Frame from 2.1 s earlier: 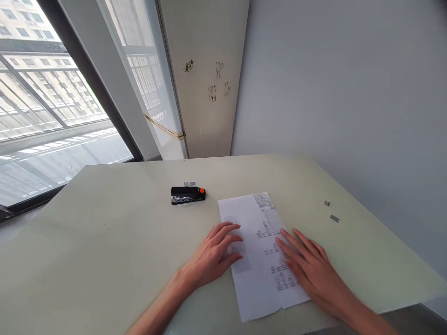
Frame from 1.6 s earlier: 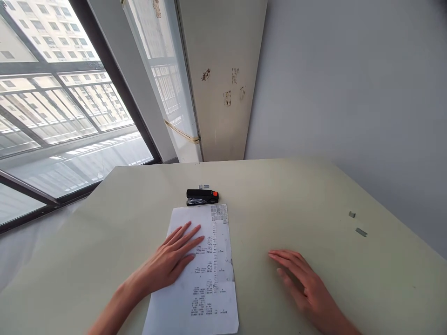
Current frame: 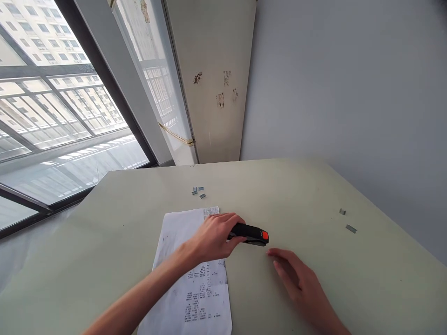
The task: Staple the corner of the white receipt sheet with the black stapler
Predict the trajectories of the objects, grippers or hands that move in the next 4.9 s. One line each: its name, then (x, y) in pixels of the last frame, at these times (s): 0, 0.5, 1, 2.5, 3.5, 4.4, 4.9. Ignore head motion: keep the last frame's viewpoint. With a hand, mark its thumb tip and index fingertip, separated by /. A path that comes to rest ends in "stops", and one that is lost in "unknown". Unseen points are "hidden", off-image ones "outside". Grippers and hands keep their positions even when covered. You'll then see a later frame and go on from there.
left hand: (243, 237)/(243, 230) (254, 243)/(250, 235) (233, 244)/(233, 221) (209, 190)/(205, 191) (202, 191)/(200, 192) (210, 201)/(202, 192) (212, 195)/(205, 195)
right hand: (276, 264)/(269, 254) (274, 232)/(266, 229) (267, 221)/(259, 225) stops

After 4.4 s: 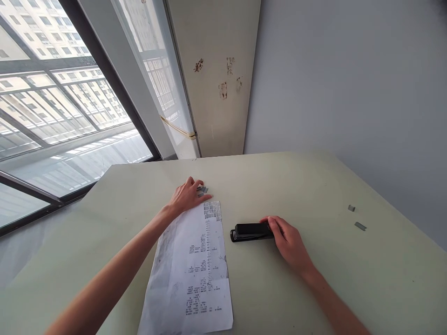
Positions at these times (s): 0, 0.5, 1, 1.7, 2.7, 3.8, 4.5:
left hand: (211, 195)/(203, 186) (213, 189)/(206, 189) (210, 189)/(205, 190) (208, 189)/(204, 191) (209, 187)/(207, 185) (210, 188)/(209, 189) (198, 202)/(201, 212)

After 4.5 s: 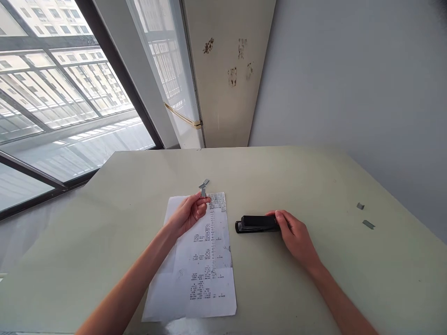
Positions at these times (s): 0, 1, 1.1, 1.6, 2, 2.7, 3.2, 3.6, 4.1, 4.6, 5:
strip of metal staples: (204, 193) hidden hidden hidden hidden (208, 216) (219, 222) (225, 223) (226, 225) (229, 225) (229, 233)
left hand: (203, 191)/(206, 201) (199, 196)/(200, 202) (200, 197)/(201, 204) (244, 230)/(240, 225) (225, 230)/(221, 228) (210, 216)/(218, 212) (219, 220)/(223, 218) (224, 225)/(229, 223) (228, 225)/(228, 224) (228, 227)/(229, 224) (226, 236)/(226, 237)
right hand: (277, 213)/(267, 217) (277, 214)/(270, 213) (277, 214)/(269, 215) (265, 225)/(263, 218) stops

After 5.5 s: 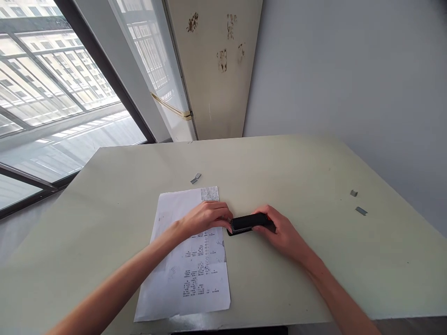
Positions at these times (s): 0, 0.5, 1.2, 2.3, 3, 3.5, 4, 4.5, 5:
white receipt sheet: (186, 249) (186, 249) (186, 254) (196, 269) (203, 273) (199, 278) (197, 283) stops
left hand: (234, 228)/(230, 223) (235, 226)/(231, 224) (196, 200)/(192, 192) (203, 209)/(198, 210) (207, 211)/(202, 206) (225, 255)/(232, 241) (229, 268)/(237, 242) (230, 267)/(237, 242) (230, 264)/(237, 241)
right hand: (254, 225)/(254, 220) (254, 224)/(255, 220) (253, 226)/(253, 219) (254, 226)/(254, 218) (254, 226)/(253, 218) (262, 212)/(262, 195) (236, 200)/(238, 192) (231, 203)/(231, 199) (232, 203)/(231, 200)

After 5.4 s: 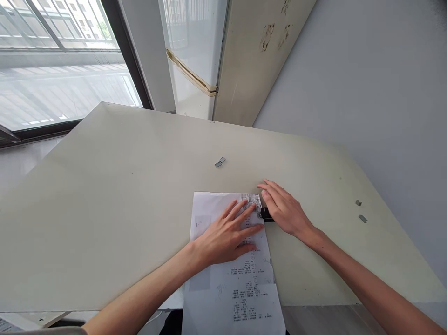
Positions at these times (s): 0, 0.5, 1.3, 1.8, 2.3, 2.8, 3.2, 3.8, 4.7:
right hand: (265, 192)/(256, 188) (264, 193)/(255, 188) (266, 192)/(256, 188) (264, 192)/(255, 188) (263, 192)/(255, 188) (264, 193)/(255, 188) (264, 196)/(255, 187) (265, 192)/(257, 184) (310, 263)/(303, 242)

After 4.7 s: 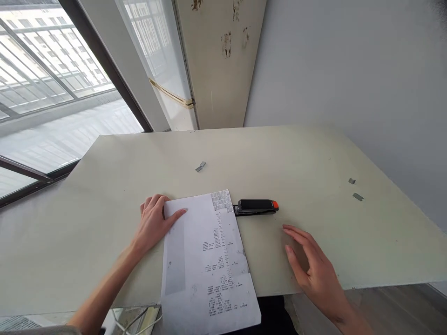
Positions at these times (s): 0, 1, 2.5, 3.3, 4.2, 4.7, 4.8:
white receipt sheet: (205, 261) (197, 267) (306, 200) stops
black stapler: (256, 207) (256, 207) (243, 204) (244, 205) (246, 208) (245, 210) (243, 219)
left hand: (185, 209)/(172, 209) (170, 202)/(160, 209) (232, 208)/(233, 196) (232, 209)/(229, 208) (167, 180)/(178, 185) (175, 182)/(183, 190) (182, 181)/(195, 187)
right hand: (289, 250)/(283, 231) (250, 255)/(239, 239) (301, 199)/(298, 183) (266, 193)/(254, 195) (265, 196)/(256, 195) (244, 212)/(248, 210) (242, 217)/(245, 220)

